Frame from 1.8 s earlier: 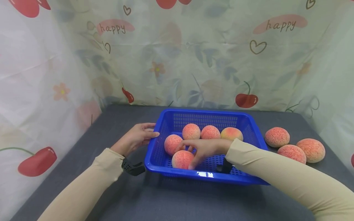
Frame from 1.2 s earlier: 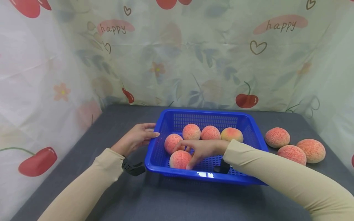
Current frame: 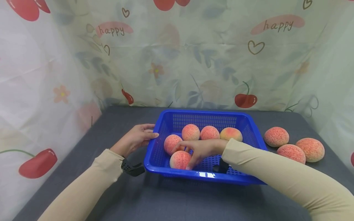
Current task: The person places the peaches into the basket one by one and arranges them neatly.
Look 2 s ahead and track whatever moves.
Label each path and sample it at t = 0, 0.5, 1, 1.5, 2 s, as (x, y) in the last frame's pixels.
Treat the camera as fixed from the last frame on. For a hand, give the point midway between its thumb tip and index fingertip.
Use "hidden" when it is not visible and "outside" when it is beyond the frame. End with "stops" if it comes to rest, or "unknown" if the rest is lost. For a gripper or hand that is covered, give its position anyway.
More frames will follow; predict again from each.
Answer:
right hand: (180, 159) (180, 159) (182, 155) (188, 140) (212, 120)

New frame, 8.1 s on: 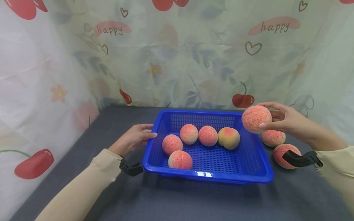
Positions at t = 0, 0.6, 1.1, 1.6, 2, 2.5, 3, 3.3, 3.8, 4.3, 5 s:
speckled orange-pink peach: (257, 119) (231, 126) (216, 132) (209, 138) (204, 141) (200, 146) (198, 149) stops
right hand: (255, 116) (230, 123) (214, 128) (206, 135) (201, 138) (198, 143) (196, 145) stops

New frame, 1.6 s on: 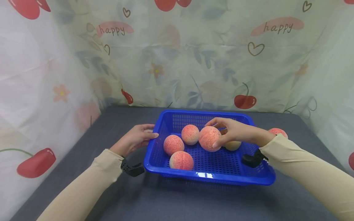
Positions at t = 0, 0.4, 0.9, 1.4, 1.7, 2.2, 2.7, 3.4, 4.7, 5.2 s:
speckled orange-pink peach: (210, 139) (206, 142) (201, 146) (199, 150) stops
right hand: (208, 136) (203, 139) (199, 144) (197, 146) (197, 146) (196, 148) (196, 148) (196, 147) (199, 146) (201, 141)

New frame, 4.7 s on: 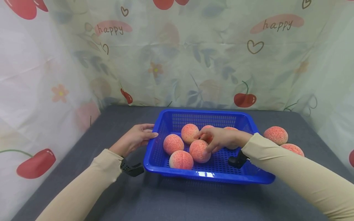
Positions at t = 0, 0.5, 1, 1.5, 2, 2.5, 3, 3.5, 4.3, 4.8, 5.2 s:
speckled red-pink peach: (292, 150) (292, 150) (292, 150) (292, 150) (292, 150) (292, 150) (292, 150) (292, 150) (290, 156) stops
right hand: (199, 145) (200, 140) (205, 126) (225, 114) (263, 108) (280, 122) (288, 132) (290, 141) (287, 149) stops

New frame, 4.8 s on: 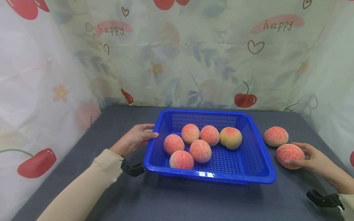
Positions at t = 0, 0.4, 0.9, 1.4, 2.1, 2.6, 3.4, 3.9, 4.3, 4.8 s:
speckled red-pink peach: (290, 157) (290, 157) (290, 150) (284, 132) (268, 122) (247, 120) (228, 130) (222, 143) (221, 151) (221, 157)
right hand: (286, 149) (285, 150) (284, 143) (278, 128) (264, 118) (244, 117) (225, 127) (219, 140) (218, 147) (218, 153)

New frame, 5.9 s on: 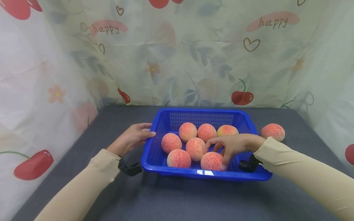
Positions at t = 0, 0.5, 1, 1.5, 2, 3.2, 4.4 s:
right hand: (212, 159) (210, 159) (211, 159) (212, 160) (213, 159) (217, 135) (270, 102)

